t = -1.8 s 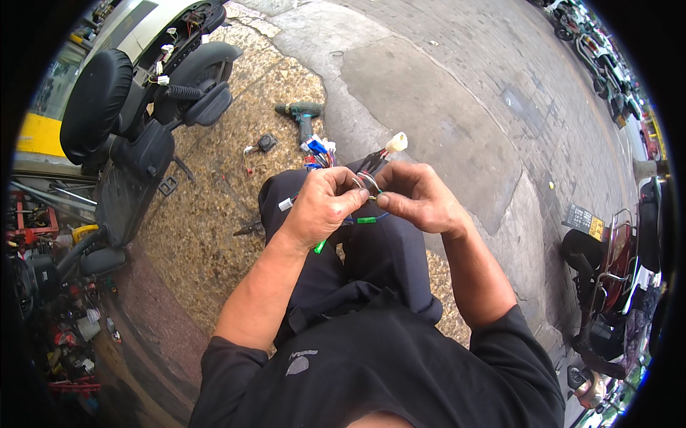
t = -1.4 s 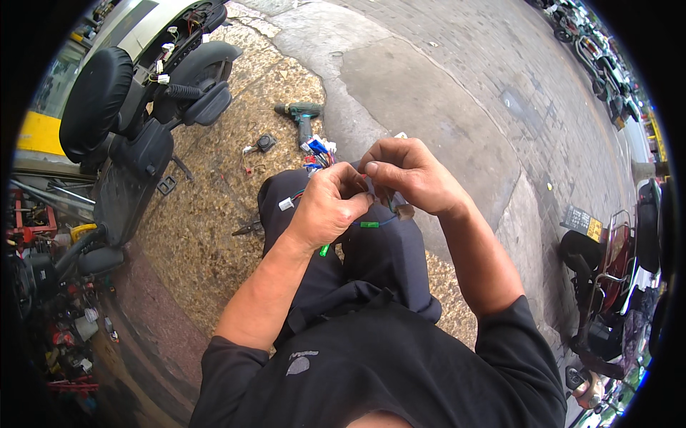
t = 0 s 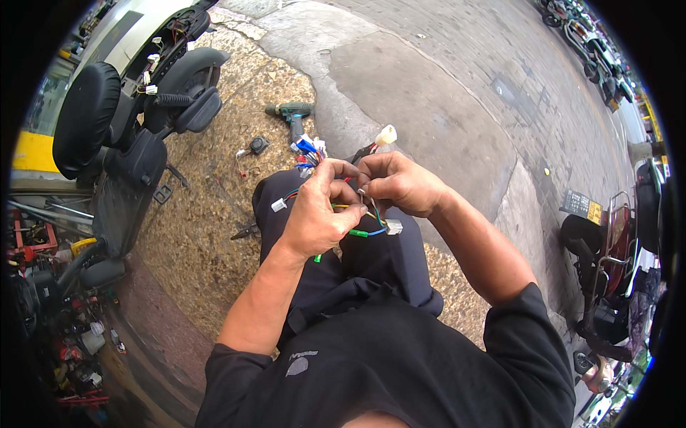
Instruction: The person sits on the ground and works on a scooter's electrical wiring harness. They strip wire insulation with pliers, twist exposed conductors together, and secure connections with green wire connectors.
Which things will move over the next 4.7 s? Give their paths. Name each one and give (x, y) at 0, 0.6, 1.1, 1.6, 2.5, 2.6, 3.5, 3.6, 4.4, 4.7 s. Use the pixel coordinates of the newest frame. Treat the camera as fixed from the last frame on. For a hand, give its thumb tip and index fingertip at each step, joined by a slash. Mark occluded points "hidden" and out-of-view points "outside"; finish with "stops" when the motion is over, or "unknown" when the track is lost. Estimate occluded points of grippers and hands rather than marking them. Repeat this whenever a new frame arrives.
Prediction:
left hand: (360, 210)/(354, 177) (362, 205)/(357, 187) (361, 204)/(356, 184) (359, 207)/(356, 183) (360, 202)/(354, 182) (360, 202)/(353, 182) (350, 196)/(339, 176) (348, 195)/(336, 175) (351, 193)/(339, 171) (354, 194)/(341, 175)
right hand: (365, 192)/(367, 192) (364, 188)/(365, 189) (363, 189)/(358, 189) (361, 190)/(357, 188) (362, 191)/(362, 192) (362, 191)/(360, 192) (382, 191)/(373, 171) (383, 192)/(376, 173) (375, 229)/(370, 218) (370, 199)/(366, 185)

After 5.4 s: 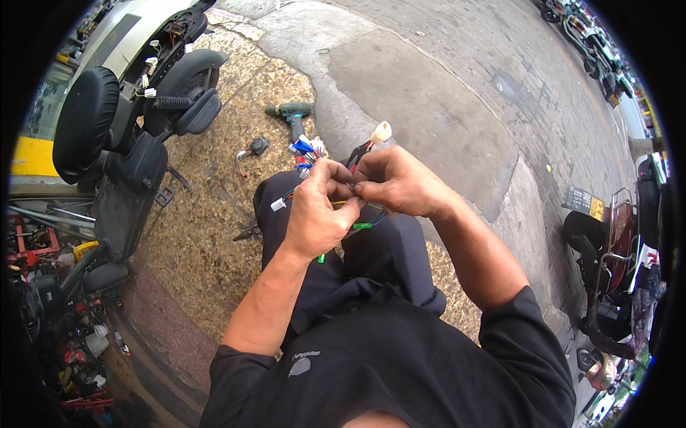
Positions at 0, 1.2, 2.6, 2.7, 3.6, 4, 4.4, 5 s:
left hand: (359, 199)/(348, 180) (347, 201)/(343, 176) (341, 189)/(352, 173) (341, 187)/(348, 177) (341, 180)/(338, 181) (339, 182)/(335, 181) (338, 184)/(328, 180) (340, 181)/(326, 171)
right hand: (361, 189)/(365, 194) (356, 189)/(363, 189) (358, 196)/(354, 196) (359, 196)/(354, 196) (359, 196)/(354, 190) stops

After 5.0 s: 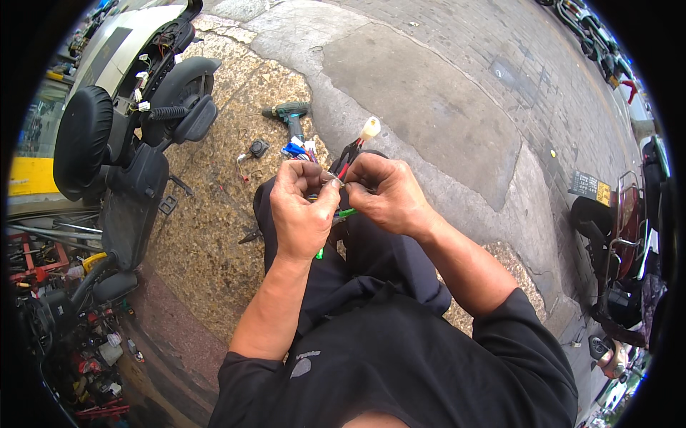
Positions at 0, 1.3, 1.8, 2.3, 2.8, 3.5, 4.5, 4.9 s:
left hand: (334, 181)/(319, 172) (325, 185)/(307, 156) (335, 179)/(336, 177) (342, 175)/(344, 175) (342, 176)/(344, 175) (350, 179)/(347, 171) (355, 189)/(344, 178) (354, 189)/(343, 174)
right hand: (353, 188)/(351, 186) (353, 186)/(354, 183) (358, 193)/(358, 188) (361, 186)/(361, 179) (363, 184)/(361, 178) (365, 173)/(368, 179) (357, 176)/(360, 185) (358, 175)/(358, 183)

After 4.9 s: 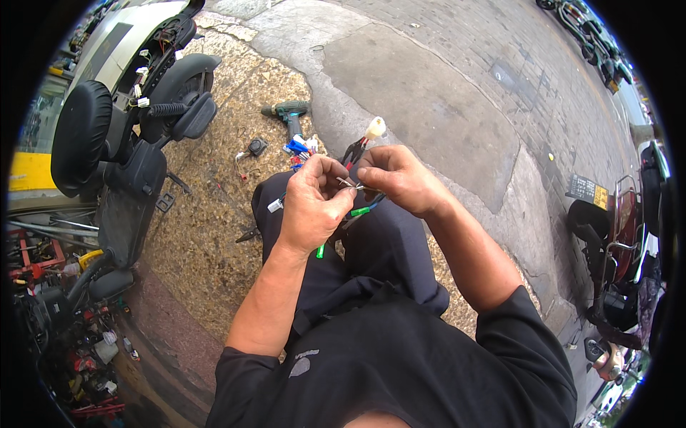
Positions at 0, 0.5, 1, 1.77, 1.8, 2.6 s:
right hand: (359, 175)/(359, 184) (355, 184)/(356, 190) (355, 178)/(354, 182) (364, 191)/(363, 182) stops

